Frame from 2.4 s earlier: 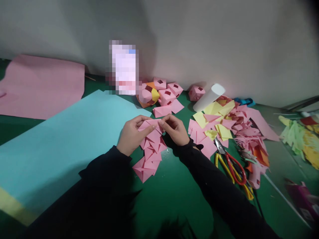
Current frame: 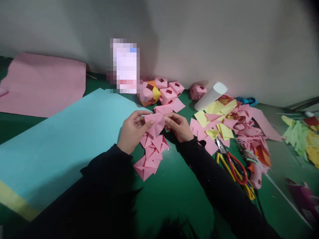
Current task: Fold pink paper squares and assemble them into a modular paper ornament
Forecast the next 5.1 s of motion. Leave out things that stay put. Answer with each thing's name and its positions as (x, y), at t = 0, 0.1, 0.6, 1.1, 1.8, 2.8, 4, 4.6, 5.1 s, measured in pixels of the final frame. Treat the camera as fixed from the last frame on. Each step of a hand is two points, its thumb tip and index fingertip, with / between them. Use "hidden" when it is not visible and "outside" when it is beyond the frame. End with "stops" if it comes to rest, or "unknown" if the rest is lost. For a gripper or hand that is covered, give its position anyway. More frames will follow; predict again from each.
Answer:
left hand: (157, 122)/(151, 114) (157, 122)/(152, 115) (158, 123)/(153, 118) (158, 123)/(154, 117) (156, 121)/(152, 115) (158, 124)/(153, 117) (159, 126)/(156, 118) stops
right hand: (164, 120)/(163, 121) (161, 123)/(162, 122) (157, 126)/(164, 128) (156, 128)/(164, 129) (158, 125)/(162, 128) (161, 119)/(161, 122) (163, 118)/(164, 124) (166, 114)/(164, 124) (162, 118)/(164, 127)

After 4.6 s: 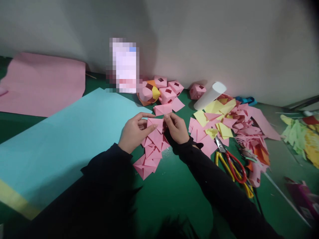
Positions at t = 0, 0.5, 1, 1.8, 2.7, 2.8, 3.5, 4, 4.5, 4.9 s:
folded pink paper square: (156, 129) (155, 129) (154, 127) (150, 123) (154, 118) (154, 118) (153, 121) (154, 122) stops
left hand: (159, 125)/(155, 118) (158, 125)/(155, 119) (158, 123)/(153, 117) (153, 120)/(149, 114) (153, 118)/(149, 111) (153, 118)/(149, 111) (155, 120)/(150, 116) (158, 122)/(152, 119) (158, 122)/(153, 117) (158, 122)/(154, 115)
right hand: (165, 114)/(164, 124) (161, 117)/(163, 126) (159, 120)/(163, 127) (156, 126)/(159, 130) (166, 118)/(163, 121) (167, 118)/(164, 121) (161, 121)/(160, 123) (156, 126)/(163, 128) stops

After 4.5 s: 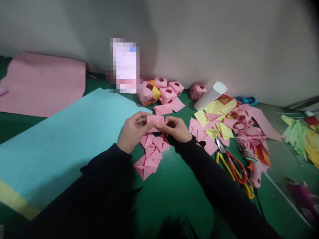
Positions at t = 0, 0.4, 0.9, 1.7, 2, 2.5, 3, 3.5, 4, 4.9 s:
right hand: (157, 127)/(165, 130) (156, 126)/(164, 129) (157, 126)/(164, 129) (158, 126)/(162, 128) (157, 126)/(163, 128) (161, 119)/(162, 123) (163, 116)/(163, 125) (157, 123)/(161, 129) (156, 125)/(160, 131) (155, 126)/(158, 131)

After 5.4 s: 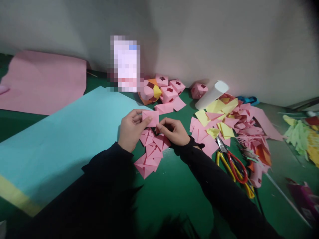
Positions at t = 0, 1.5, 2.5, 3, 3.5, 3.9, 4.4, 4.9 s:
folded pink paper square: (151, 119) (155, 116) (147, 137) (147, 133) (160, 145) hidden hidden hidden
bunch of folded pink paper units: (152, 151) (152, 151) (154, 157) (154, 157) (155, 158) (156, 157) stops
left hand: (153, 117)/(149, 113) (159, 120)/(149, 114) (149, 141)/(148, 119) (154, 143)/(153, 121) (166, 156)/(168, 134) (169, 157)/(169, 134) (170, 161)/(168, 124) (153, 155)/(154, 131)
right hand: (156, 126)/(157, 131) (158, 123)/(159, 127) (165, 158)/(178, 161) (169, 152)/(163, 146) (175, 150)/(167, 145) (164, 149)/(171, 146) (164, 152)/(168, 140) (163, 153)/(170, 142)

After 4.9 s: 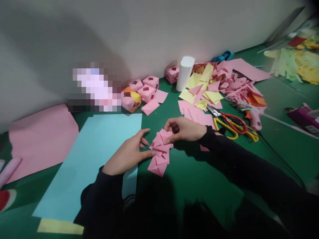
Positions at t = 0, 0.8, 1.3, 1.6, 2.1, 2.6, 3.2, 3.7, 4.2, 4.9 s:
bunch of folded pink paper units: (161, 149) (161, 155) (163, 155) (166, 150) (165, 159) (161, 147) (161, 142) (152, 138) (147, 131) (148, 131)
folded pink paper square: hidden hidden hidden hidden hidden (165, 160) (165, 160) (164, 158) (164, 161) (165, 151)
left hand: (158, 151)/(151, 131) (159, 155)/(154, 132) (161, 177)/(153, 137) (156, 173)/(154, 134) (159, 165)/(161, 133) (161, 156)/(155, 123) (158, 135)/(158, 122) (157, 138)/(155, 126) (151, 129)/(149, 127) (152, 129)/(150, 126)
right hand: (165, 145)/(167, 133) (165, 154)/(160, 140) (166, 153)/(162, 137) (169, 148)/(171, 133) (173, 167)/(167, 145) (168, 151)/(167, 136) (164, 151)/(165, 131) (163, 156)/(165, 133) (165, 169)/(165, 154) (163, 155)/(166, 141)

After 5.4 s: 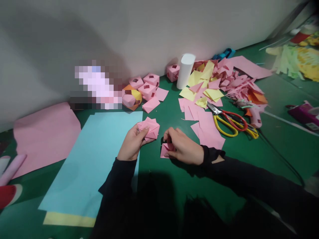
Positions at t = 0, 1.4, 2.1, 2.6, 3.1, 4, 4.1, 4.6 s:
bunch of folded pink paper units: (149, 129) (155, 128) (155, 130) (159, 133) (164, 137) (163, 136) (163, 136) (159, 138)
left hand: (152, 126)/(151, 125) (149, 120)/(159, 114) (153, 123)/(161, 115) (161, 131)/(161, 120) (155, 134)/(170, 135) (153, 128)/(163, 130) (152, 127)/(161, 128) (139, 120)/(152, 118)
right hand: (166, 154)/(166, 142) (157, 133)/(151, 118) (158, 131)/(152, 118) (155, 148)/(150, 121) (160, 150)/(156, 125) (159, 148)/(155, 125) (159, 148)/(156, 125) (159, 152)/(151, 129)

